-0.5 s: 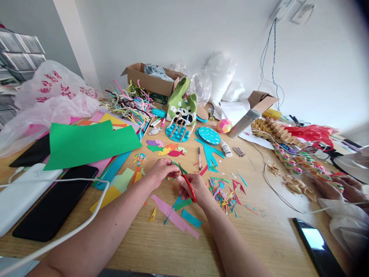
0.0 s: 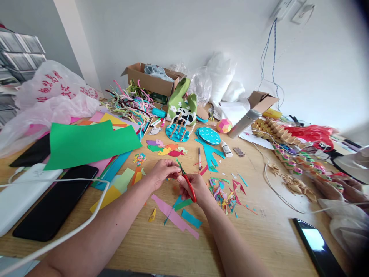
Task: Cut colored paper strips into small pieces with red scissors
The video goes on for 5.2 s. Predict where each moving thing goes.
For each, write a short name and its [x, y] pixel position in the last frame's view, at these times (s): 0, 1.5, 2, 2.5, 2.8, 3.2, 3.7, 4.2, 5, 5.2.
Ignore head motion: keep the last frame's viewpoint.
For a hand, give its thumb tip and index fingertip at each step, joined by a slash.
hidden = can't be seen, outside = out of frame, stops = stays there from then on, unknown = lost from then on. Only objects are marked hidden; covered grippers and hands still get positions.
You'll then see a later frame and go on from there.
red scissors: [188, 183] [188, 183] [188, 183] [188, 184] [188, 183] [188, 183] [188, 182] [193, 177] [197, 175] [197, 175]
left hand: [182, 170]/[179, 170] [182, 169]/[179, 169] [181, 169]/[179, 169] [181, 169]/[179, 169] [181, 168]/[179, 169] [182, 170]/[179, 170] [181, 168]/[178, 168] [179, 165]/[176, 166] [184, 177]/[182, 178] [184, 175]/[183, 177]
right hand: [175, 177]/[181, 188] [175, 177]/[181, 188] [176, 178]/[182, 189] [175, 178]/[182, 190] [175, 178]/[182, 189] [175, 179]/[181, 188] [176, 177]/[182, 187] [192, 161]/[187, 179] [183, 172]/[187, 173] [183, 171]/[187, 172]

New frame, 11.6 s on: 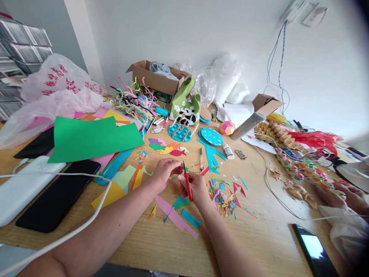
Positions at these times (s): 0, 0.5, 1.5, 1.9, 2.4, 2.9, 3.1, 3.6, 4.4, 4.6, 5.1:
red scissors: [187, 181] [187, 181] [195, 175] [203, 168] [199, 175] [201, 176] [200, 177] [192, 185] stops
small green paper strip: hidden hidden [186, 169] [190, 163] [184, 169] [183, 168] [183, 166] [179, 160] [181, 163] [183, 164] [183, 165]
left hand: [182, 163]/[181, 166] [184, 166]/[182, 167] [176, 176]/[177, 179] [177, 172]/[178, 175] [187, 170]/[183, 173] [185, 169]/[182, 170] [185, 168]/[181, 169] [179, 160]/[176, 160] [183, 164]/[180, 164] [185, 167]/[181, 167] [185, 168]/[180, 169]
right hand: [175, 176]/[183, 187] [175, 177]/[184, 187] [193, 171]/[189, 167] [193, 165]/[195, 166] [186, 173]/[190, 174] [187, 172]/[193, 175] [185, 173]/[191, 176] [180, 177]/[186, 187] [176, 177]/[182, 189] [178, 177]/[183, 190] [181, 174]/[180, 188]

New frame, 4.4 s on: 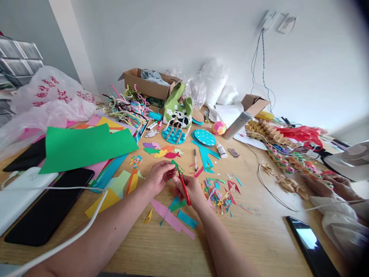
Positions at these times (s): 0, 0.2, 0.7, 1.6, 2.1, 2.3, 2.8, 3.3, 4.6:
left hand: [176, 166]/[173, 165] [178, 168]/[175, 169] [178, 169]/[173, 171] [180, 170]/[174, 172] [180, 170]/[174, 173] [180, 171]/[174, 173] [180, 170]/[174, 173] [180, 170]/[173, 172] [180, 171]/[177, 173]

